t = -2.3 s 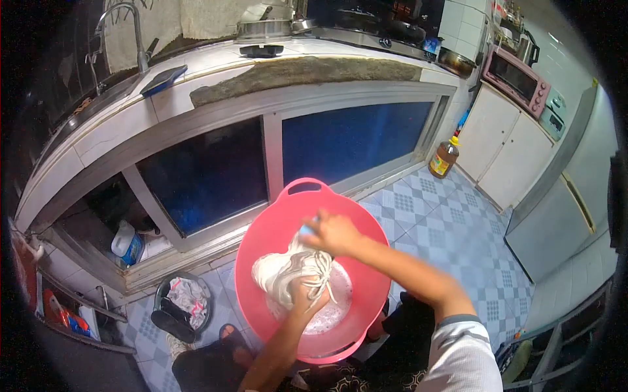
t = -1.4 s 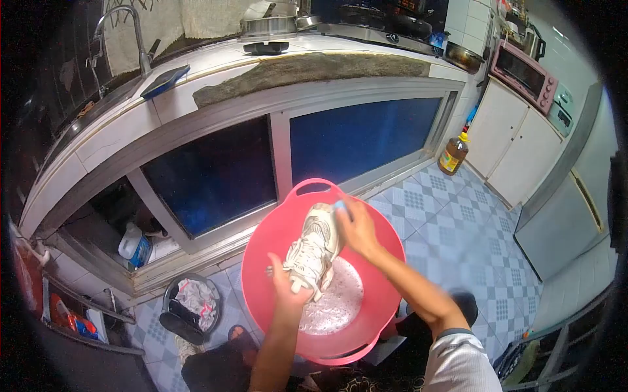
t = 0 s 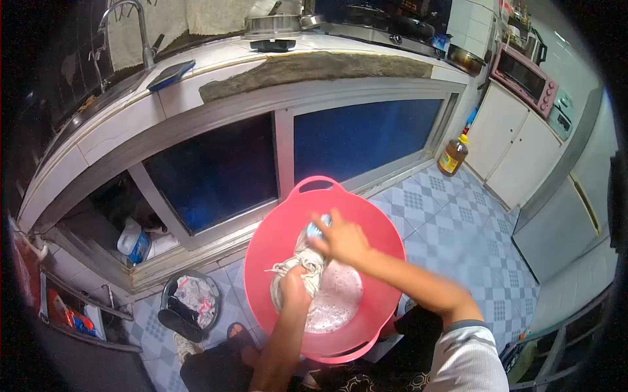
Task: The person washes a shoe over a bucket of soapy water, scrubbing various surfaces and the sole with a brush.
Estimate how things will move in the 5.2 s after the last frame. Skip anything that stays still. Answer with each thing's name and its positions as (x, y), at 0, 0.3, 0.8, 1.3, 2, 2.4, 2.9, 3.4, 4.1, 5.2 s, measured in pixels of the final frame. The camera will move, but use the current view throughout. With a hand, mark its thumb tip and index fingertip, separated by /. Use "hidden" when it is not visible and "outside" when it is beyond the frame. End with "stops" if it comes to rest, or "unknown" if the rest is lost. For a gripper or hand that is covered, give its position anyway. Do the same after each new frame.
white lace-up sneaker: (304, 265) (303, 259) (311, 263) (316, 260) (311, 258) (316, 250) (310, 254) (309, 256) (307, 264) (306, 275)
small blue scrub brush: (318, 227) (321, 242) (323, 237) (335, 209) (325, 244) (310, 256) (302, 269) (304, 272) (313, 272) (347, 276)
left hand: (305, 267)/(305, 256) (303, 266)/(308, 254) (298, 267)/(308, 256) (295, 268)/(302, 259) (296, 268)/(303, 256) (298, 256)/(313, 247) (287, 257)/(304, 248) (285, 258)/(305, 250) (291, 259)/(314, 255) (306, 283)/(303, 282)
right hand: (317, 231)/(319, 206) (320, 246)/(319, 221) (321, 238)/(323, 211) (330, 218)/(336, 199) (316, 251)/(322, 224) (307, 258)/(307, 228) (304, 266)/(303, 241) (303, 275)/(301, 249) (313, 280)/(314, 260) (339, 280)/(351, 275)

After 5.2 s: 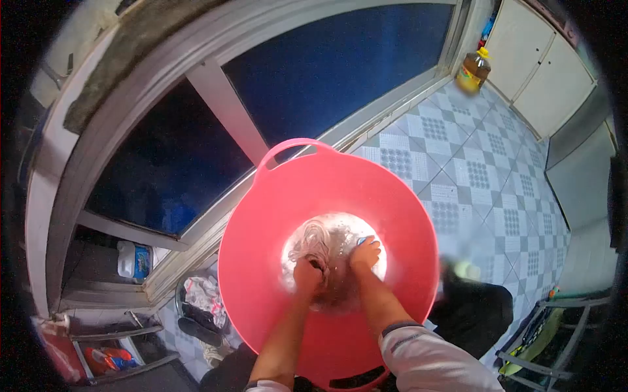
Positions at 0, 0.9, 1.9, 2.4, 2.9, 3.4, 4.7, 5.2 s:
white lace-up sneaker: (314, 251) (321, 254) (334, 245) (330, 245) (332, 244) (328, 243) (329, 256) (337, 253)
small blue scrub brush: (364, 241) (322, 226) (336, 238) (327, 243) (330, 247) (331, 239) (318, 241) (326, 243)
left hand: (315, 261)/(312, 259) (320, 247)/(319, 247) (331, 254)/(330, 253) (331, 255)/(331, 252) (330, 254)/(332, 253) (335, 255)/(335, 254) (323, 262)/(322, 264) (332, 263)/(332, 264)
right hand: (355, 248)/(369, 239) (319, 234)/(328, 218) (341, 254)/(349, 249) (325, 256)/(328, 247) (330, 257)/(331, 243) (334, 252)/(328, 234) (324, 244)/(329, 239) (333, 247)/(338, 242)

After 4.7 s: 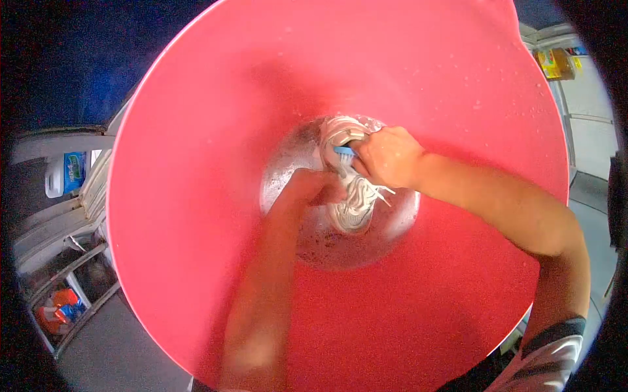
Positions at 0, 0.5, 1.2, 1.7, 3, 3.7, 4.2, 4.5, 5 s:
white lace-up sneaker: (350, 178) (357, 174) (365, 181) (356, 189) (349, 197) (359, 216) (383, 196) (368, 179) (359, 163)
small blue scrub brush: (347, 153) (364, 162) (392, 162) (386, 144) hidden (404, 135) (356, 210) (349, 224) (373, 218)
left hand: (339, 187)/(334, 188) (347, 187)/(344, 186) (370, 139)/(379, 126) (339, 144)/(338, 136) (352, 148)/(356, 147) (337, 195)/(335, 186) (345, 208)/(362, 198) (331, 200)/(354, 195) (356, 205)/(367, 194)
right hand: (359, 162)/(367, 155) (379, 176)/(384, 167) (425, 186)/(416, 152) (384, 156)/(388, 133) (372, 127)/(374, 126) (395, 149)/(412, 129) (360, 220)/(364, 208) (349, 235)/(348, 219) (379, 228)/(384, 210)

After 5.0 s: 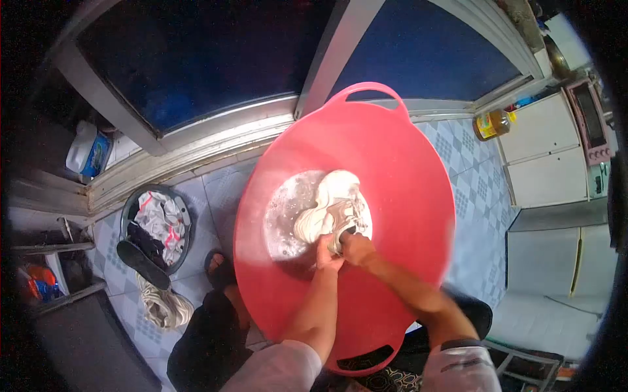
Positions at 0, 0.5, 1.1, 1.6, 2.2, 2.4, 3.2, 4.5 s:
white lace-up sneaker: (330, 208) (334, 210) (327, 206) (316, 201) (320, 199) (320, 198) (319, 201) (327, 205)
small blue scrub brush: (338, 242) (351, 241) (336, 239) (324, 228) (324, 231) (324, 231) (325, 238) (333, 229)
left hand: (327, 233)/(333, 229) (330, 233)/(337, 230) (318, 226)/(328, 222) (307, 226)/(315, 220) (316, 214)/(328, 214) (307, 211)/(315, 211) (308, 218)/(323, 219) (313, 210)/(337, 212)
right hand: (342, 249)/(345, 238) (347, 252)/(344, 238) (335, 247)/(336, 234) (316, 239)/(326, 222) (329, 241)/(336, 230) (323, 243)/(326, 229) (323, 242)/(326, 242) (331, 219)/(326, 227)

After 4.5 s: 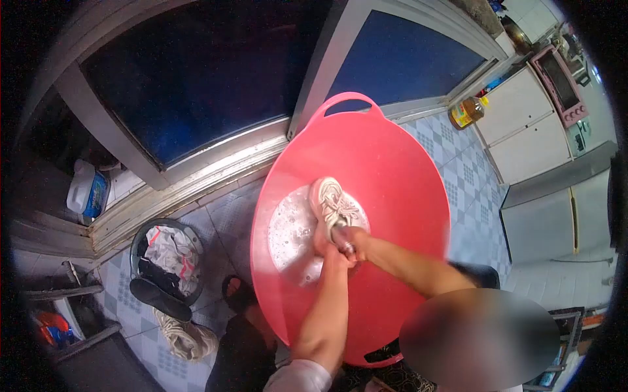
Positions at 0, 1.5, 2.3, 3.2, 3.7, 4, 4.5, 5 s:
white lace-up sneaker: (332, 214) (315, 219) (315, 223) (319, 215) (309, 212) (311, 213) (325, 250) (324, 238)
left hand: (320, 220)/(341, 218) (317, 231)/(334, 219) (312, 238)/(329, 223) (314, 221)/(313, 222) (323, 223)/(320, 223) (328, 226)/(324, 224) (318, 239)/(321, 232) (312, 232)/(314, 233)
right hand: (336, 226)/(333, 235) (322, 236)/(329, 231) (333, 239)/(338, 240) (378, 240)/(375, 234) (354, 214)/(354, 211) (363, 212)/(359, 208) (364, 210)/(357, 208) (355, 211)/(348, 203)

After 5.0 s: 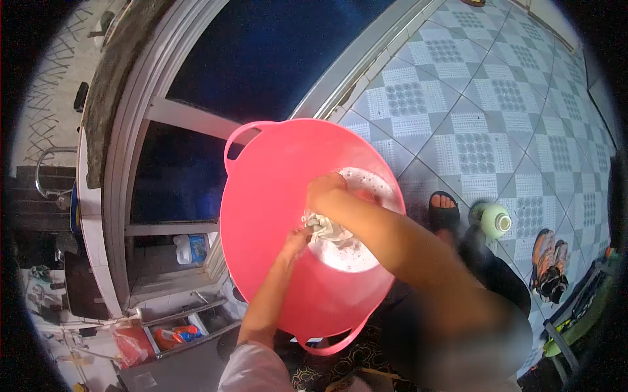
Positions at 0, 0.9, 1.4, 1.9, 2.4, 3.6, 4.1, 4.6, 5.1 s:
white lace-up sneaker: (329, 227) (335, 194) (332, 197) (336, 198) (343, 200) (338, 203) (340, 202) (336, 203) (335, 205)
small blue scrub brush: hidden hidden (321, 212) (324, 211) (352, 206) hidden hidden hidden hidden
left hand: (312, 227)/(314, 227) (334, 216)/(333, 211) (330, 219)/(328, 211) (339, 217)/(336, 210) (349, 218)/(349, 216) (341, 216)/(341, 216) (346, 213)/(347, 208) (342, 217)/(341, 217) (341, 216)/(342, 212)
right hand: (317, 204)/(316, 196) (325, 212)/(335, 212) (317, 219)/(330, 210) (321, 218)/(335, 211) (344, 222)/(357, 212) (353, 226)/(362, 222) (339, 209)/(351, 200) (336, 212)/(345, 207) (330, 222)/(339, 213)

